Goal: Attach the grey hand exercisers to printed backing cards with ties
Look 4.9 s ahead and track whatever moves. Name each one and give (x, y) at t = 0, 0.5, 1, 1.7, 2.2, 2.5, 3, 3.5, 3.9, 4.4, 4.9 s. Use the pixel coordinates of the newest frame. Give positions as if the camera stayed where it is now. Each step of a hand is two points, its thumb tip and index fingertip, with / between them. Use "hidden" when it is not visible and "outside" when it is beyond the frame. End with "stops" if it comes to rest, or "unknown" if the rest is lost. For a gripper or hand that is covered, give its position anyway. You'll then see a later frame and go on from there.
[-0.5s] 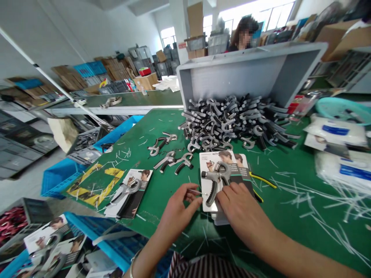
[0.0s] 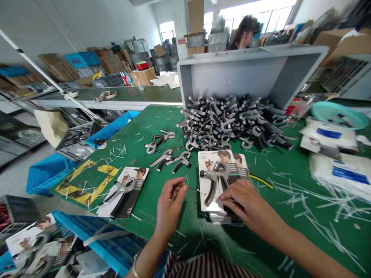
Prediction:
printed backing card with grey hand exerciser: (223, 181) (223, 181) (223, 181) (223, 181) (223, 181) (223, 181) (225, 181) (206, 173) (213, 162) (214, 163) (200, 161)
yellow and black cutting pliers: (256, 180) (256, 180) (256, 180) (256, 180) (256, 180) (256, 180) (256, 180) (268, 171) (246, 198) (238, 190) (236, 209)
white zip tie: (197, 190) (205, 190) (216, 190) (212, 189) (214, 192) hidden hidden hidden hidden hidden hidden
left hand: (190, 189)/(190, 184) (200, 190)/(199, 188) (213, 192)/(215, 192) (210, 192)/(213, 194) (212, 194)/(212, 197) (206, 198)/(207, 191) (208, 185)/(200, 172) (201, 179)/(194, 167) (210, 176)/(201, 161) (210, 177)/(202, 161) (196, 164)/(193, 156)
right hand: (223, 202)/(221, 203) (220, 187)/(221, 189) (221, 191)/(223, 195) (216, 192)/(218, 194) (217, 193)/(217, 195) (212, 196)/(211, 199) (257, 192)/(260, 177) (269, 175)/(263, 181) (264, 218)/(242, 212) (245, 204)/(240, 208) (246, 232)/(232, 225)

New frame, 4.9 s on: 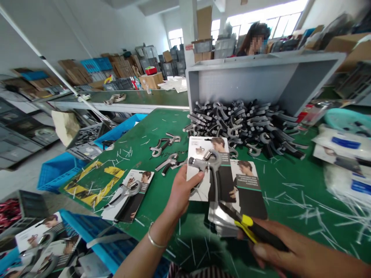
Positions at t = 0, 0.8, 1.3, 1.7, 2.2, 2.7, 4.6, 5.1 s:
printed backing card with grey hand exerciser: (210, 171) (209, 180) (133, 195) (132, 192) stops
yellow and black cutting pliers: (246, 225) (210, 227) (250, 208) (270, 198) stops
printed backing card: (248, 192) (248, 192) (248, 192) (248, 192) (260, 195) (242, 189) (200, 191) (204, 192)
white zip tie: hidden hidden hidden hidden hidden (309, 164) (218, 182) (203, 181)
left hand: (203, 171)/(200, 163) (198, 175)/(196, 166) (126, 192)/(120, 181) (218, 184)/(208, 168) (217, 187)/(212, 178) (209, 186)/(204, 176) (196, 185)/(199, 192) (198, 214)/(196, 207)
right hand: (257, 251)/(240, 241) (214, 239)/(202, 234) unknown

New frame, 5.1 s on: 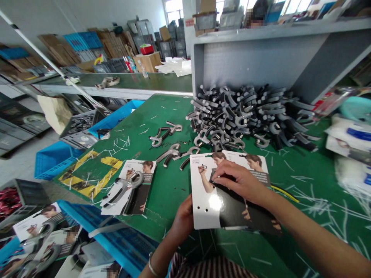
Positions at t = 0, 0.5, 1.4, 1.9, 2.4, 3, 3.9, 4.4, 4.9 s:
printed backing card: (219, 190) (220, 189) (220, 182) (218, 180) (237, 181) (250, 187) (250, 186) (228, 198) (227, 198)
white zip tie: (213, 175) (215, 173) (220, 170) (220, 166) hidden hidden hidden hidden hidden
white zip tie: hidden hidden hidden hidden hidden hidden (319, 133) (230, 165) (218, 174)
left hand: (205, 209)/(203, 202) (207, 181)/(209, 179) (211, 178)/(210, 175) (210, 177)/(202, 165) (208, 176)/(204, 167) (231, 185)/(220, 178) (215, 174)/(216, 173) (202, 164)/(209, 167) (212, 184)/(208, 178)
right hand: (216, 179)/(214, 181) (219, 175)/(216, 176) (226, 181)/(222, 178) (226, 181)/(221, 176) (226, 179)/(227, 179) (284, 165)/(281, 164) (310, 139)/(304, 141) (225, 164)/(221, 162) (219, 175)/(214, 174)

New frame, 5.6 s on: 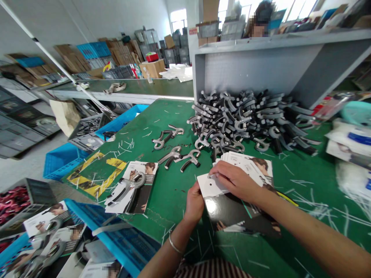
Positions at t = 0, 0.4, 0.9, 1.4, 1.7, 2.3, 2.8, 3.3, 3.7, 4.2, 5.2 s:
printed backing card: (226, 201) (227, 201) (231, 202) (247, 190) (251, 191) (249, 197) stops
grey hand exerciser: hidden hidden hidden hidden hidden (260, 176) (250, 195) stops
white zip tie: (213, 176) (213, 181) (216, 179) (230, 200) (233, 204) hidden hidden hidden (233, 210) (233, 210) hidden
left hand: (212, 188)/(213, 182) (203, 184)/(201, 176) (205, 177)/(203, 172) (224, 198)/(213, 184) (230, 205)/(218, 187) (233, 175)/(232, 156) (229, 175)/(236, 172) (249, 183)/(251, 183) (249, 184)/(251, 183) (249, 184)/(251, 183) (257, 189)/(255, 192)
right hand: (217, 175)/(211, 178) (214, 184)/(212, 185) (215, 184)/(211, 185) (279, 147)/(281, 145) (275, 143)/(279, 141) (298, 202)/(280, 196) (283, 213)/(275, 206) (255, 200)/(250, 198) (257, 209)/(252, 203) (253, 194)/(251, 200) (254, 190)/(250, 186)

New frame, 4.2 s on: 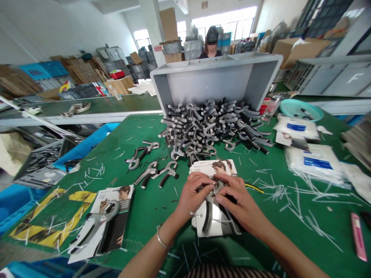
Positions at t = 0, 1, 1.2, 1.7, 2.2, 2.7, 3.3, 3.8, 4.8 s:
white zip tie: (203, 216) hidden hidden hidden (204, 211) (211, 222) (212, 219) (210, 218) hidden
left hand: (214, 186)/(216, 185) (217, 190)/(217, 193) (224, 220)/(228, 221) (205, 228)/(201, 223) (198, 216)/(203, 207) (207, 221)/(209, 219) (209, 223)/(210, 224) (207, 221)/(207, 222) (215, 233)/(210, 212)
right hand: (218, 195)/(218, 200) (219, 191)/(215, 188) (219, 190)/(214, 184) (218, 240)/(219, 231) (214, 216)/(207, 214) (221, 228)/(220, 228) (217, 221)/(218, 222) (219, 222)/(223, 228) (220, 226)/(220, 230)

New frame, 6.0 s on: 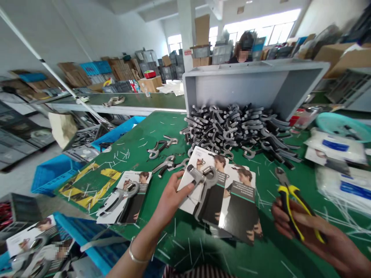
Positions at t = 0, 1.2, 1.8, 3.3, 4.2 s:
yellow and black cutting pliers: (293, 202) (245, 217) (212, 220) (263, 211) (263, 211)
printed backing card: (203, 186) (219, 199) (202, 164) (148, 186) (148, 186)
grey hand exerciser: (206, 185) (219, 198) (200, 166) (146, 190) (146, 190)
left hand: (194, 185)/(190, 175) (206, 185)/(205, 178) (189, 180)/(187, 172) (180, 168)/(174, 160) (196, 188)/(194, 180)
right hand: (292, 208)/(273, 207) (252, 231)/(245, 223) (219, 241)/(194, 224) (324, 227)/(319, 223) (298, 224)/(290, 218)

